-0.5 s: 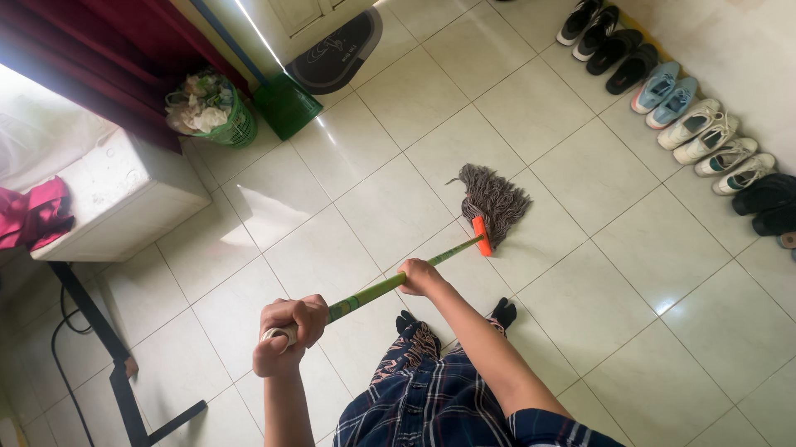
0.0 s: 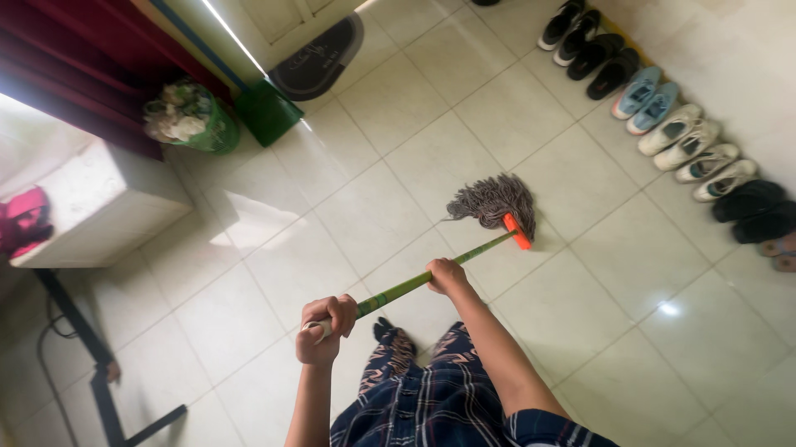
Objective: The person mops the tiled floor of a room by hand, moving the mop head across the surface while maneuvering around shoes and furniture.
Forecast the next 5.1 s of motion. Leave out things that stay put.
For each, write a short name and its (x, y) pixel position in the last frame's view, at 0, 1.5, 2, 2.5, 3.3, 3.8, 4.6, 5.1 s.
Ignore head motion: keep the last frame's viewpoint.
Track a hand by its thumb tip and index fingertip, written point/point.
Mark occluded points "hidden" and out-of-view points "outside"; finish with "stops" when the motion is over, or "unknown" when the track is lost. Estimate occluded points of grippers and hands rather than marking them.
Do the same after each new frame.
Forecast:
string mop with green handle: (463, 258) (442, 319) (410, 344) (497, 313) (613, 312) (590, 375) (478, 432) (401, 431)
left hand: (319, 330)/(330, 330) outside outside (371, 435)/(379, 424) (572, 423)/(562, 408) (531, 406)/(570, 399) outside outside
right hand: (431, 276)/(433, 279) (404, 317)/(413, 320) (380, 338)/(385, 342) (454, 318)/(455, 319) (542, 350)/(549, 330) (548, 431)/(559, 427) outside outside

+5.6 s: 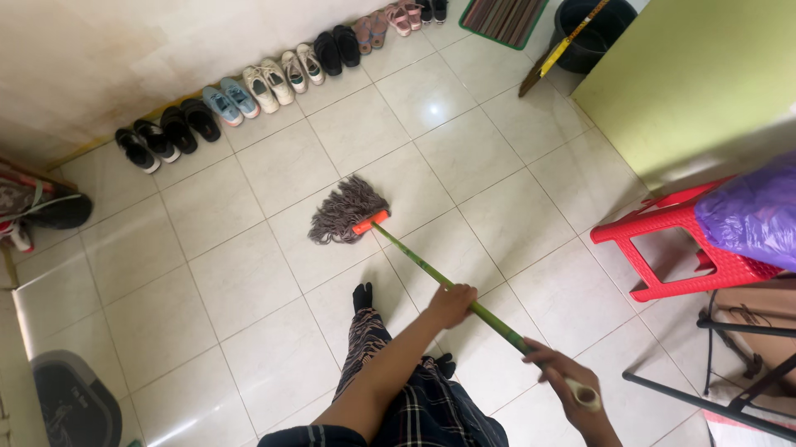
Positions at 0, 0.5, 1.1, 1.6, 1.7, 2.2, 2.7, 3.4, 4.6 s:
string mop with green handle: (430, 271) (387, 220) (386, 213) (458, 274) (474, 288) (483, 312) (446, 275) (402, 200) (575, 261)
left hand: (475, 311)/(469, 303) (427, 254)/(422, 247) (416, 250)/(413, 241) (490, 313)/(490, 304) (507, 330)/(506, 319) (515, 353)/(517, 340) (468, 317)/(472, 305) (424, 241)/(426, 226) (600, 295)/(602, 285)
right hand: (543, 366)/(530, 361) (471, 272)/(462, 276) (449, 266)/(449, 284) (553, 370)/(547, 384) (579, 397)/(571, 409) (608, 444)/outside (522, 393)/(519, 403) (454, 266)/(448, 266) (724, 334)/(701, 339)

